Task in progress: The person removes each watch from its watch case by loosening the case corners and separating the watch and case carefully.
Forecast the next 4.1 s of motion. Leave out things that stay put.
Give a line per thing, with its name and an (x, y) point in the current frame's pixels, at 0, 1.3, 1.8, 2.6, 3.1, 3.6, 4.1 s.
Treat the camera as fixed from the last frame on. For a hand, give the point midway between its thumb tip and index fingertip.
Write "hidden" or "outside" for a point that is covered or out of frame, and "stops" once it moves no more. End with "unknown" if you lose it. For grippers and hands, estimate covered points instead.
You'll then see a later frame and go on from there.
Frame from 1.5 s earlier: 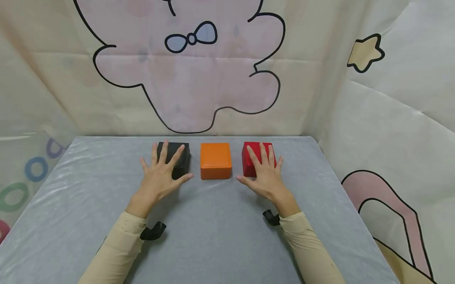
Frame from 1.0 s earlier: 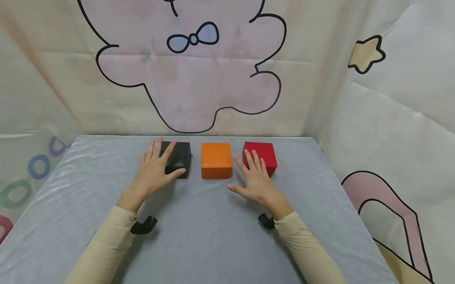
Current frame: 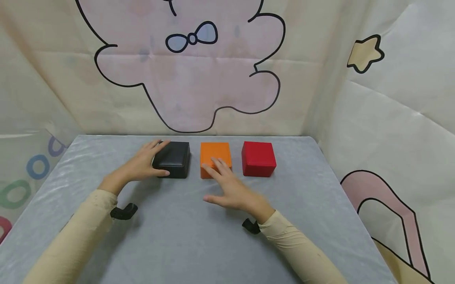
right hand: (204, 182) (185, 173) (184, 166) stops

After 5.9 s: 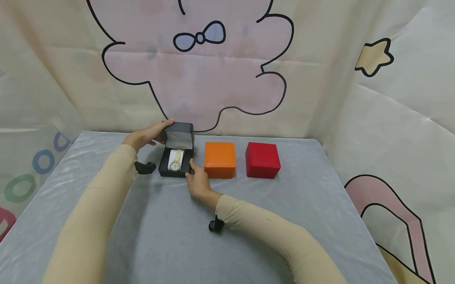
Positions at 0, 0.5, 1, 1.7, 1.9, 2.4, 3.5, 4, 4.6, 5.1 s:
left hand: (173, 123) (170, 122) (160, 136) (168, 155) (172, 158) (175, 159) stops

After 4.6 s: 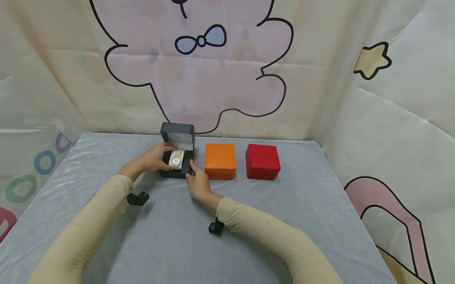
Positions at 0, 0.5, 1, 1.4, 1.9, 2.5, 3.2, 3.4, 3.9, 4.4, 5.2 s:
wristwatch with cream strap: (176, 160) (176, 161) (175, 158) (173, 155) (171, 159) (177, 168) (190, 179) (195, 179) (202, 183) (208, 184) (211, 190)
white watch cushion: (176, 159) (175, 159) (176, 155) (173, 152) (170, 158) (176, 167) (190, 177) (193, 177) (200, 182) (206, 182) (208, 187)
left hand: (177, 158) (177, 159) (175, 155) (173, 153) (170, 157) (176, 167) (191, 177) (195, 178) (202, 183) (207, 184) (209, 188)
right hand: (191, 167) (191, 167) (191, 167) (191, 167) (189, 169) (196, 176) (214, 176) (215, 177) (216, 177) (213, 181) (209, 187)

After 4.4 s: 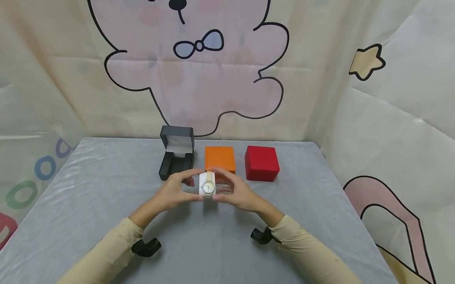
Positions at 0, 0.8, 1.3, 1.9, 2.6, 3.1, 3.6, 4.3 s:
wristwatch with cream strap: (208, 186) (211, 191) (212, 192) (212, 193) (209, 194) (211, 192) (213, 193) (213, 197)
white watch cushion: (206, 184) (208, 189) (210, 189) (210, 191) (207, 191) (208, 190) (208, 192) (208, 194)
left hand: (207, 185) (209, 190) (211, 191) (212, 193) (208, 194) (209, 191) (210, 194) (209, 195)
right hand: (213, 183) (209, 188) (209, 188) (209, 192) (208, 193) (207, 189) (209, 191) (209, 195)

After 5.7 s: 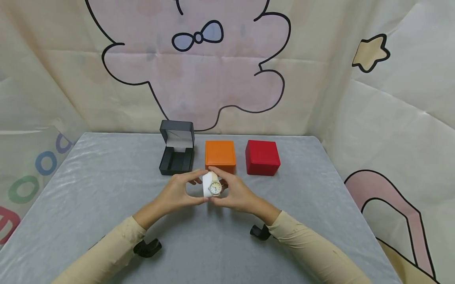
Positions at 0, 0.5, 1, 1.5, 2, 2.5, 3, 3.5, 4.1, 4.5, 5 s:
right hand: (212, 184) (211, 185) (210, 191) (212, 186) (212, 181) (215, 181) (218, 176) (216, 177) (216, 176) (219, 176) (221, 174)

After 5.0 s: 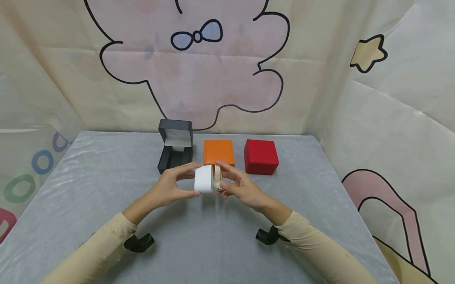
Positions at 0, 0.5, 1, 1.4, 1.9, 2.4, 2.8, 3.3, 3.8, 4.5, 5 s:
wristwatch with cream strap: (218, 179) (224, 172) (225, 179) (226, 177) (225, 181) (221, 184) (215, 186) (210, 189) (203, 191) (195, 191) (193, 191)
white watch cushion: (204, 179) (202, 178) (197, 178) (194, 176) (189, 173) (187, 170) (184, 167) (180, 166) (177, 162) (173, 160) (173, 160)
left hand: (203, 180) (201, 180) (196, 179) (194, 177) (188, 174) (187, 171) (184, 168) (178, 166) (176, 163) (172, 161) (172, 160)
right hand: (220, 174) (226, 174) (225, 176) (226, 175) (224, 177) (221, 181) (217, 183) (211, 187) (204, 188) (197, 188) (194, 189)

